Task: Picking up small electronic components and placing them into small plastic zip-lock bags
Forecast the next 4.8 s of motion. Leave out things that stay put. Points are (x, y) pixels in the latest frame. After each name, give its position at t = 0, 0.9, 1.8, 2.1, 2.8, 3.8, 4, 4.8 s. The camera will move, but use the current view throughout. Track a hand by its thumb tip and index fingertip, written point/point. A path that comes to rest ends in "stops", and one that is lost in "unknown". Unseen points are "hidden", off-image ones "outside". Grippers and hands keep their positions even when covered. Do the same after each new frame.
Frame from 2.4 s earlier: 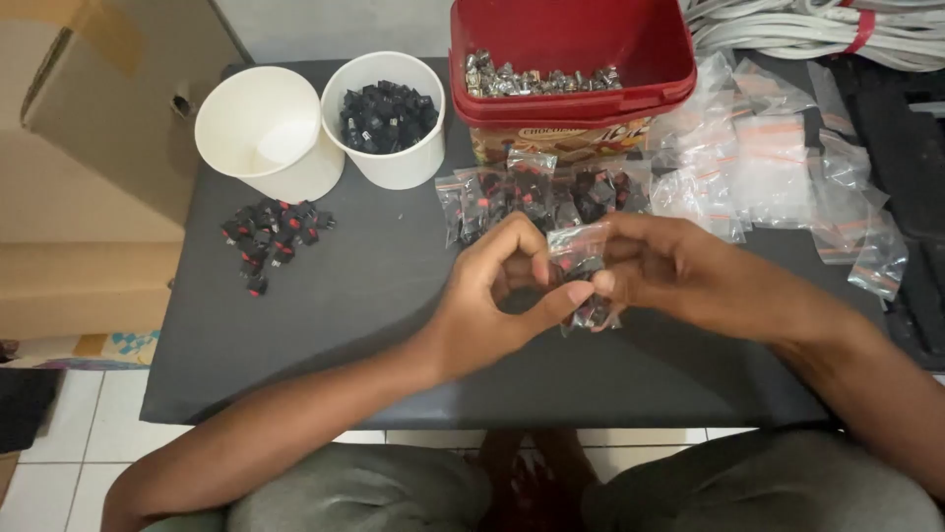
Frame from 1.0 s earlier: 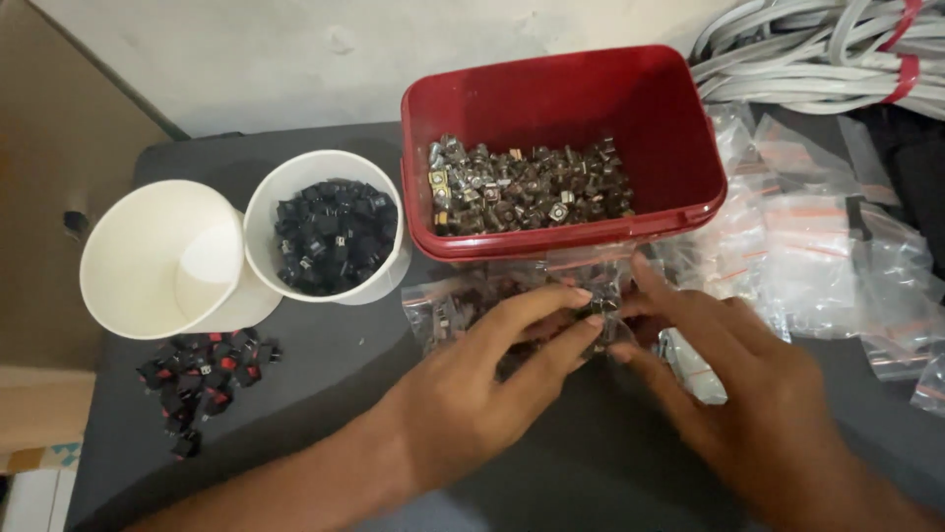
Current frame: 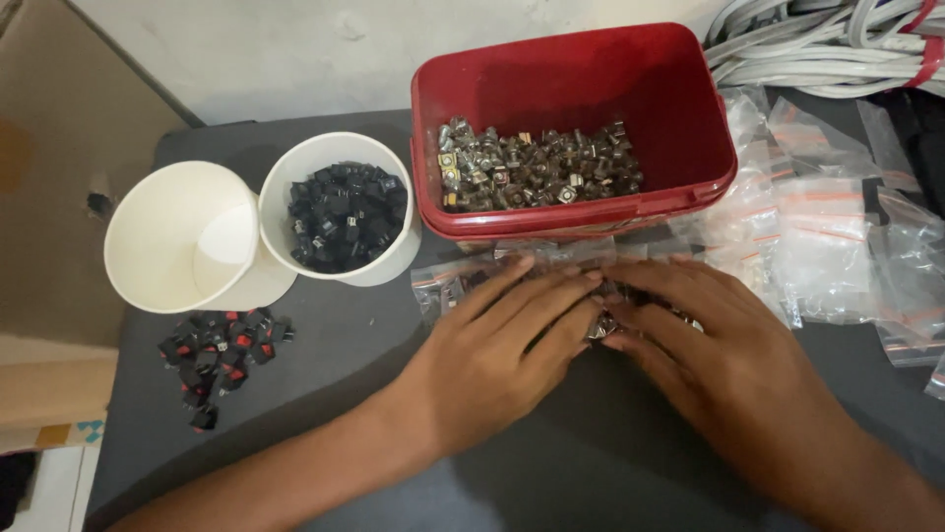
clear zip-lock bag filled with components: (602, 310) (608, 292) stops
small bunch of black and red switches: hidden hidden hidden (182, 424) (197, 434) (327, 437) (447, 441) (546, 439)
left hand: (574, 326)/(595, 306) (309, 486)/(299, 460) (174, 447)/(150, 437) (184, 443)/(172, 428) (202, 448)/(195, 424) (324, 440)/(320, 426) (434, 459)/(426, 441) (545, 468)/(543, 429)
right hand: (611, 343)/(609, 312) (369, 429)/(351, 419) (208, 435)/(173, 426) (235, 433)/(197, 423) (225, 436)/(203, 429) (362, 414)/(340, 412) (473, 467)/(459, 433) (574, 439)/(555, 426)

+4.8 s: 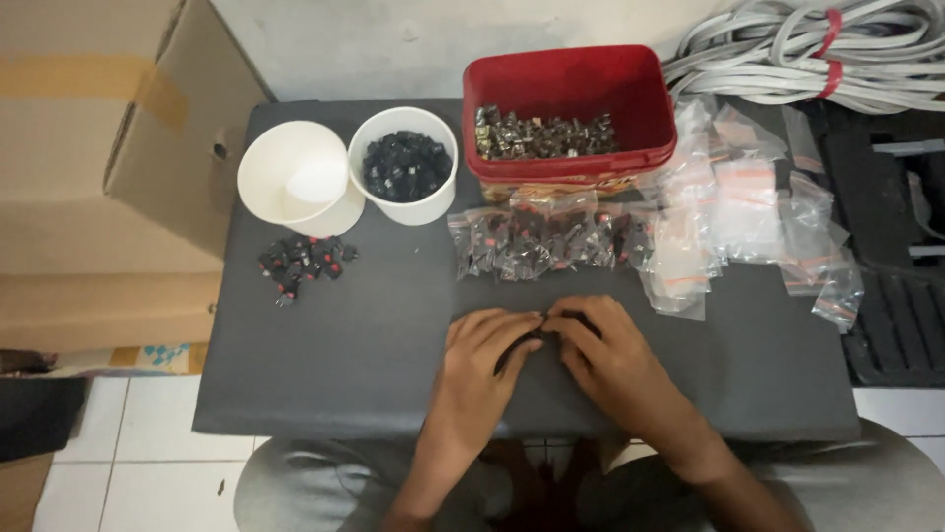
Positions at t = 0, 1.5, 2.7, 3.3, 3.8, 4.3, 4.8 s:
small bunch of black and red switches: (542, 330) hidden hidden (548, 329) (549, 333) (522, 327) hidden
left hand: (540, 347)/(540, 321) (264, 320)/(259, 303) (428, 340)/(427, 323) (534, 343)/(540, 323) (527, 353)/(547, 318) (520, 346)/(521, 304) (303, 356)/(281, 320)
right hand: (561, 333)/(548, 322) (278, 317)/(284, 310) (461, 341)/(454, 327) (559, 333)/(559, 317) (556, 347)/(551, 314) (533, 341)/(527, 310) (338, 341)/(303, 308)

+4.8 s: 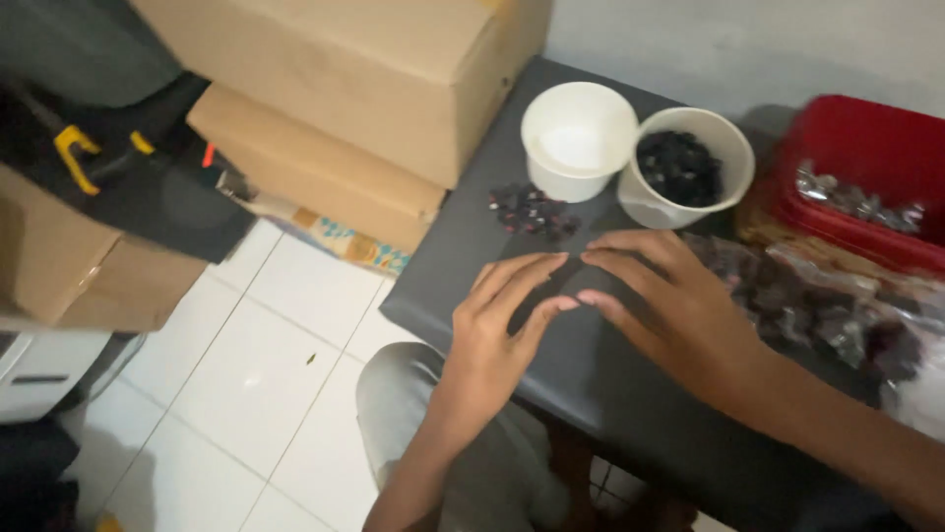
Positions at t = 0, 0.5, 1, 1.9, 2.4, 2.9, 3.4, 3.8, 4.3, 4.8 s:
pile of black and red switches: (532, 213) (523, 207) (543, 216) (542, 232) (535, 229) (535, 226) (514, 226) stops
left hand: (567, 300)/(563, 259) (513, 247)/(506, 207) (536, 225)/(535, 187) (535, 249)/(531, 224) (538, 255)/(533, 238) (535, 248)/(533, 229) (544, 257)/(538, 236) (629, 345)/(636, 322) (792, 410)/(806, 394) (789, 419)/(797, 398)
right hand: (589, 301)/(584, 258) (532, 256)/(524, 222) (550, 242)/(540, 208) (544, 243)/(540, 220) (540, 251)/(539, 243) (538, 244)/(535, 235) (544, 252)/(542, 238) (644, 343)/(645, 332) (808, 413)/(811, 404) (822, 432)/(816, 421)

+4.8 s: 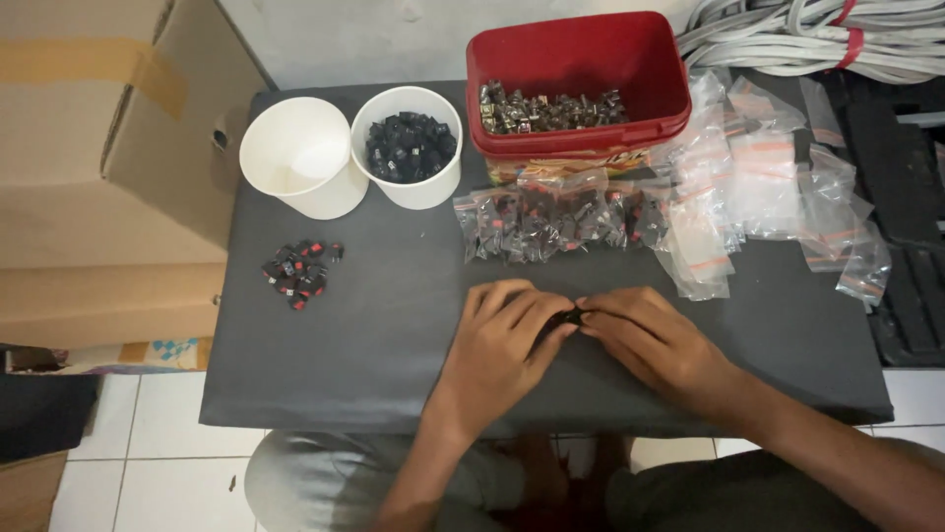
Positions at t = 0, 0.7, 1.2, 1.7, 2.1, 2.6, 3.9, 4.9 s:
left hand: (575, 329)/(572, 307) (566, 322)/(569, 298) (570, 326)/(572, 301) (564, 324)/(565, 302) (416, 294)/(411, 285) (274, 309)/(263, 292) (415, 316)/(418, 299) (578, 328)/(590, 289)
right hand: (591, 329)/(582, 322) (588, 320)/(582, 311) (586, 322)/(579, 312) (595, 327)/(592, 303) (433, 277)/(424, 269) (291, 291)/(272, 259) (441, 309)/(433, 287) (592, 333)/(587, 300)

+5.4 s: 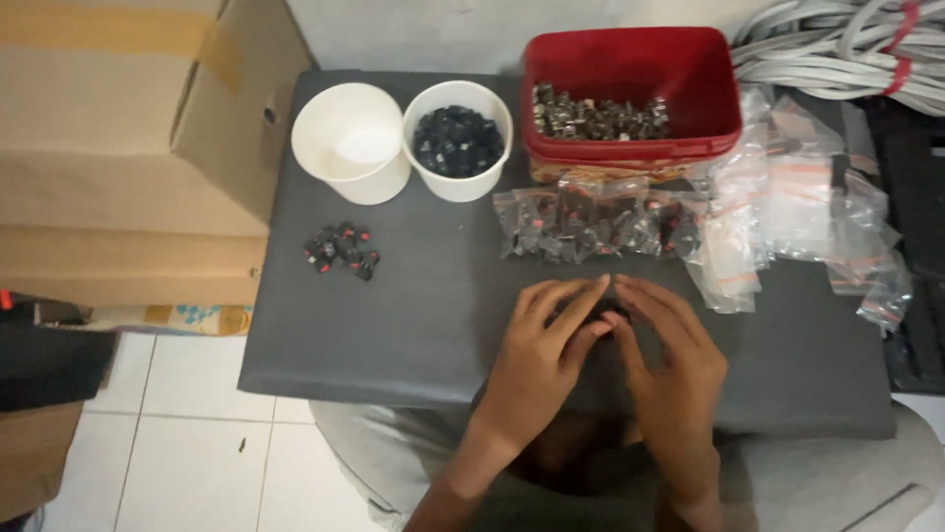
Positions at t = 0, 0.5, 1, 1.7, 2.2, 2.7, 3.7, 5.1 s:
left hand: (606, 325)/(607, 277) (386, 295)/(364, 260) (324, 299)/(315, 276) (350, 295)/(331, 268) (383, 299)/(370, 271) (597, 317)/(597, 296) (606, 341)/(610, 283) (611, 340)/(610, 278)
right hand: (616, 312)/(618, 287) (393, 284)/(379, 261) (342, 293)/(326, 270) (369, 285)/(364, 275) (396, 293)/(383, 272) (612, 309)/(610, 299) (632, 340)/(638, 295) (631, 325)/(630, 301)

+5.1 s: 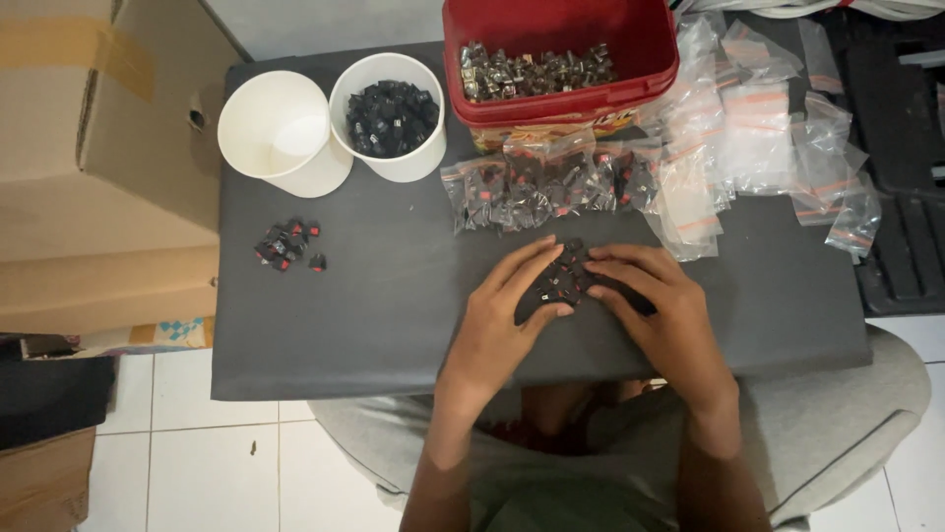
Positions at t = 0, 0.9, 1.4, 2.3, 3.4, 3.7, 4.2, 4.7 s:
small bunch of black and red switches: (563, 279) (558, 276) (559, 280) (586, 281) stops
empty clear zip-lock bag: hidden hidden hidden hidden (699, 216) (710, 208) (737, 211) (613, 230)
left hand: (570, 305)/(561, 242) (567, 305)/(552, 238) (560, 306)/(553, 245) (611, 292)/(612, 232) (641, 247)/(711, 203) (660, 234)/(724, 197) (722, 229)/(750, 207) (598, 240)/(603, 228)
right hand: (591, 287)/(586, 263) (590, 284)/(570, 256) (592, 284)/(575, 265) (603, 283)/(600, 259) (730, 220)/(729, 201) (735, 219)/(737, 202) (770, 217)/(778, 214) (634, 238)/(617, 227)

